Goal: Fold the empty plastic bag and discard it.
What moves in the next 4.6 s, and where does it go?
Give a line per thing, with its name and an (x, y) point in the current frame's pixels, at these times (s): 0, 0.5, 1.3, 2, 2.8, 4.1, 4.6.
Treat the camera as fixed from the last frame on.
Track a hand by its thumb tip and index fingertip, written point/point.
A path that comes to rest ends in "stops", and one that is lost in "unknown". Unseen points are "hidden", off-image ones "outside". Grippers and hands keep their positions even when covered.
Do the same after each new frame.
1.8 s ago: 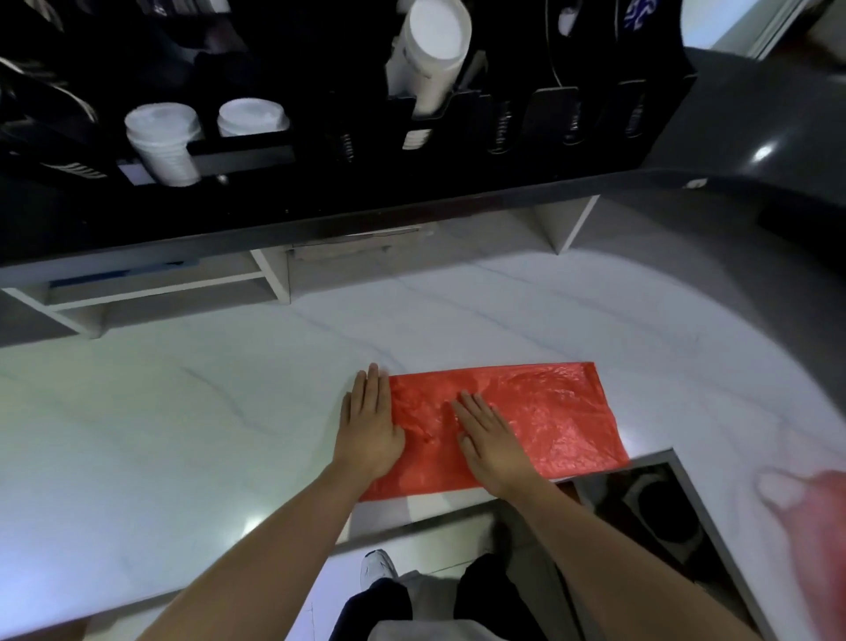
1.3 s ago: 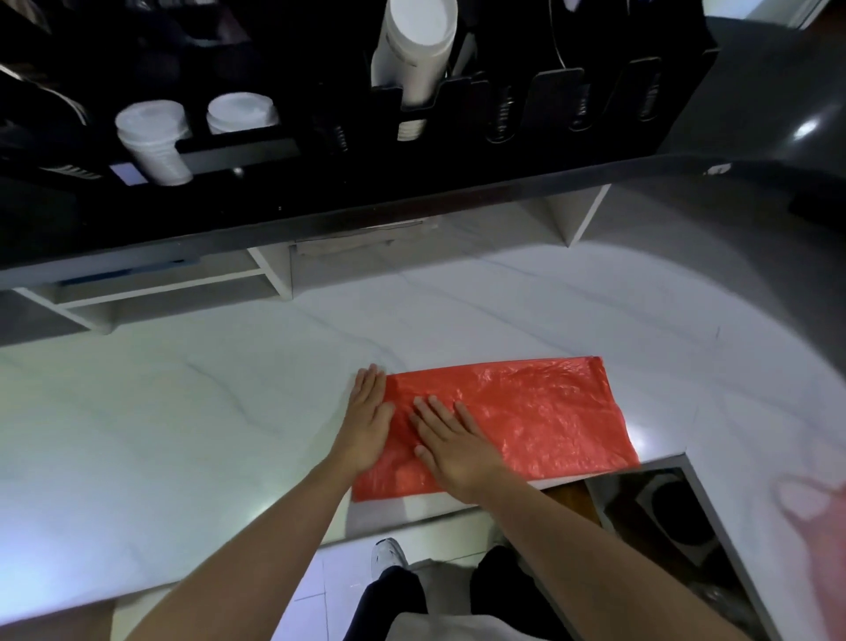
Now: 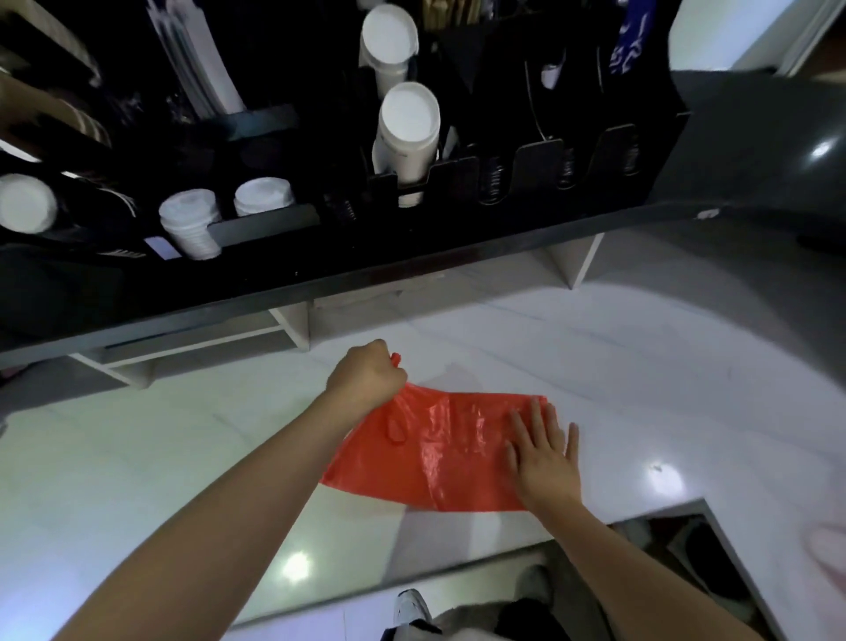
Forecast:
folded red plastic bag: (443, 447) (485, 448) (437, 425) (448, 448) (467, 466) (458, 466) (467, 469)
left hand: (393, 367)/(385, 366) (488, 393)/(486, 384) (499, 447)/(503, 427) (401, 458)/(390, 432) (462, 460)/(459, 421) (442, 440)/(434, 407) (443, 439)/(437, 406)
right hand: (511, 440)/(520, 407) (552, 436)/(535, 413) (539, 459)/(514, 424) (482, 445)/(502, 416) (492, 463)/(503, 421) (462, 438)/(468, 408) (493, 430)/(497, 399)

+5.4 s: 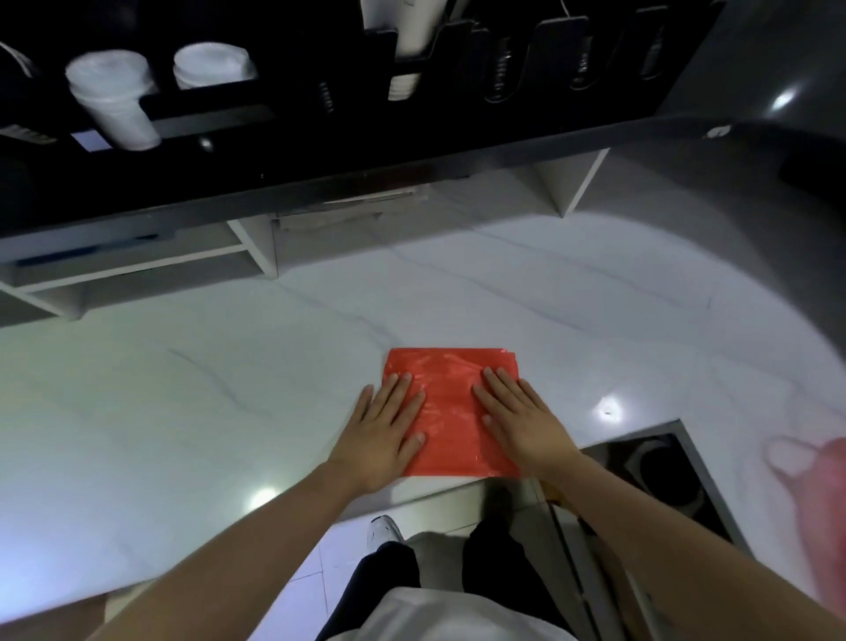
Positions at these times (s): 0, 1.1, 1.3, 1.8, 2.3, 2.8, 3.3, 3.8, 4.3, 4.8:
folded red plastic bag: (451, 411) (454, 433) (461, 429) (458, 411) (436, 388) (448, 403) (529, 390) (713, 397) outside outside
left hand: (421, 433)/(418, 388) (384, 420)/(378, 429) (399, 424)/(400, 393) (437, 426)/(427, 386) (427, 421)/(419, 384) (414, 422)/(402, 386) (469, 421)/(467, 388) (611, 394)/(587, 387) outside/(829, 477) outside
right hand: (486, 418)/(479, 381) (511, 410)/(516, 418) (507, 411)/(517, 419) (437, 393)/(432, 361) (445, 394)/(447, 362) (477, 392)/(475, 359) (588, 414)/(578, 398) outside outside outside

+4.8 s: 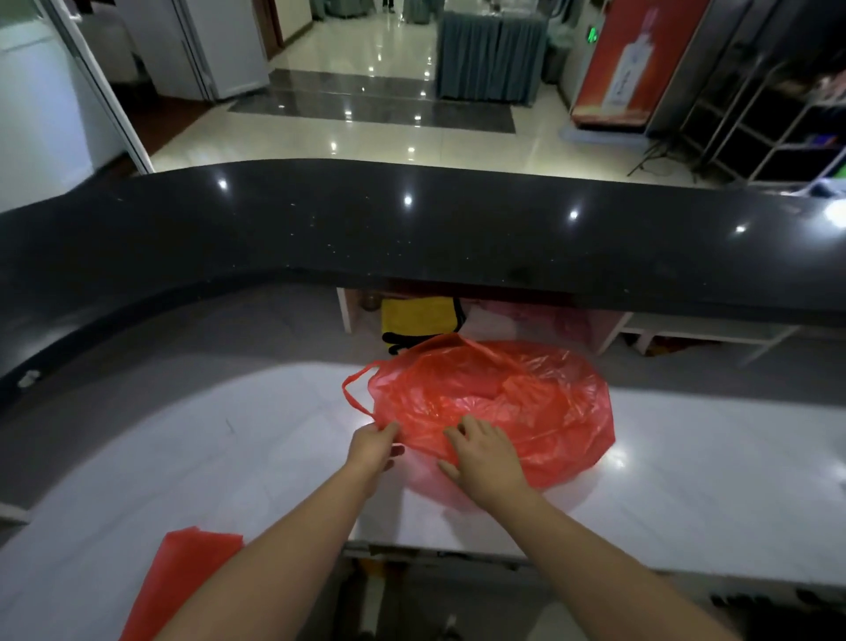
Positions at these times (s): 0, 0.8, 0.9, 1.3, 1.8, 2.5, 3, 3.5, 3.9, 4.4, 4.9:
red plastic bag with loop handles: (492, 410) (520, 401) (528, 401) (469, 401) (392, 408) (347, 396) (385, 425) (401, 431) (407, 428) (407, 427) (414, 378)
left hand: (398, 423)/(401, 428) (473, 416)/(474, 422) (486, 424)/(486, 423) (378, 409)/(383, 410) (292, 426)/(301, 428) (218, 422)/(226, 419) (288, 444)/(292, 433) (314, 457)/(310, 430) (310, 458)/(309, 446) (310, 433)/(312, 436) (241, 376)/(243, 364)
right hand: (440, 461)/(449, 436) (531, 389)/(529, 393) (545, 389)/(542, 392) (559, 413)/(560, 421) (460, 381)/(440, 366) (488, 382)/(484, 396) (515, 426)/(512, 435) (540, 439)/(536, 449) (535, 438)/(531, 447) (540, 435)/(535, 441) (587, 396)/(578, 393)

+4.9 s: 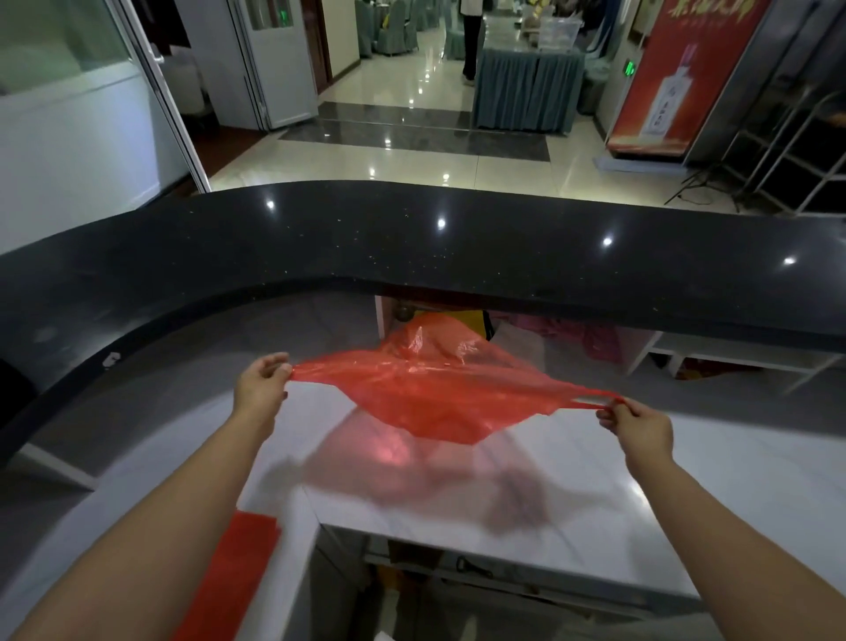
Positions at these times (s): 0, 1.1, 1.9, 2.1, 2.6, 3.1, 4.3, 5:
red plastic bag with loop handles: (443, 383) (419, 431) (419, 463) (422, 466) (418, 467) (420, 466) (471, 448) (476, 442)
left hand: (287, 369)/(289, 358) (323, 434)/(323, 427) (323, 495)/(318, 476) (327, 467)/(317, 456) (330, 398)/(338, 394) (414, 359)/(414, 347) (509, 403)/(492, 372) (498, 351)/(492, 371)
right hand: (613, 409)/(604, 406) (552, 456)/(535, 450) (562, 513)/(546, 496) (566, 477)/(551, 469) (492, 409)/(501, 427) (441, 395)/(451, 399) (529, 372)/(524, 376) (542, 354)/(548, 375)

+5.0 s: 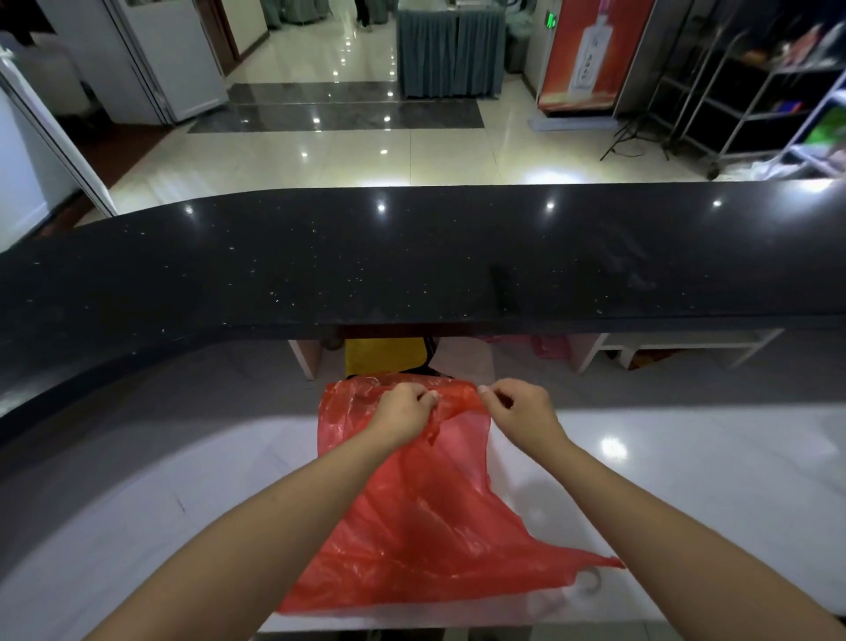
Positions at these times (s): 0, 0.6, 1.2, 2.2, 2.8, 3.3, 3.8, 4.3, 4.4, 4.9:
red plastic bag with loop handles: (420, 505) (418, 507) (436, 512) (436, 509) (423, 529) (459, 525) (483, 532) (555, 606) (563, 626) outside
left hand: (434, 390)/(430, 415) (433, 374)/(426, 403) (355, 408)/(371, 398) (335, 406)/(334, 396) (305, 401)/(309, 402) (400, 372)/(403, 374) (375, 505)/(383, 499) (388, 519)/(387, 518) (389, 523)/(390, 524) (364, 525)/(371, 520)
right hand: (482, 389)/(492, 412) (461, 407)/(463, 420) (546, 428)/(551, 428) (578, 425)/(575, 417) (612, 393)/(608, 403) (398, 382)/(404, 362) (472, 370)/(471, 373) (614, 432)/(610, 435) (639, 456)/(636, 459) (660, 501)/(653, 508)

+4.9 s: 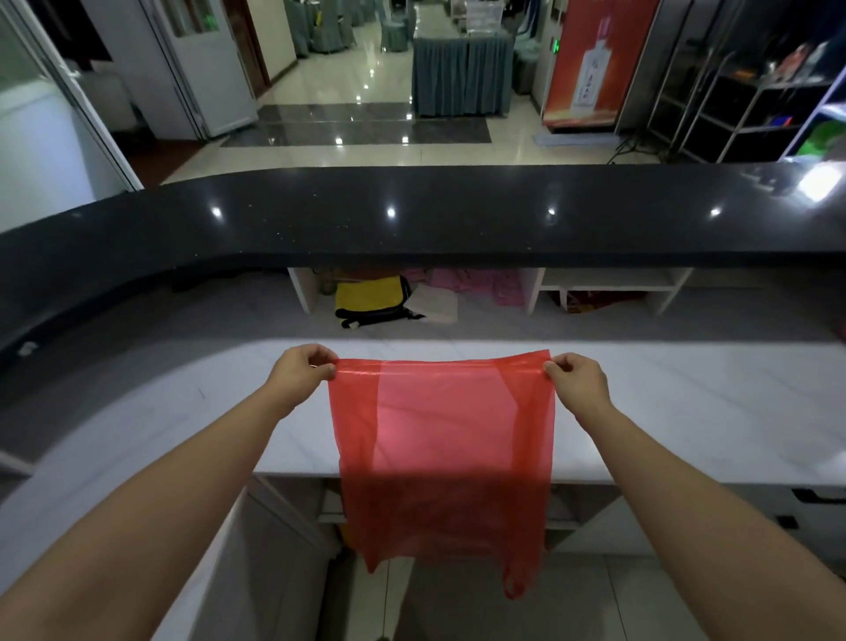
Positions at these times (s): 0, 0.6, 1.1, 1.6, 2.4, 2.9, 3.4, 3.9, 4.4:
red plastic bag with loop handles: (443, 456) (407, 437) (417, 420) (415, 429) (417, 404) (427, 397) (420, 398) (427, 399) (492, 397)
left hand: (330, 373)/(335, 368) (320, 339)/(325, 339) (355, 326)/(352, 316) (386, 369)/(378, 349) (396, 400)/(394, 380) (390, 391)/(386, 370) (369, 429)/(368, 408) (374, 425)/(372, 401) (464, 417)/(465, 397)
right hand: (548, 364)/(543, 370) (493, 343)/(487, 344) (478, 339)/(489, 325) (437, 368)/(446, 350) (433, 404)/(439, 383) (478, 396)/(487, 376) (465, 431)/(473, 406) (499, 439)/(504, 414) (553, 455)/(570, 447)

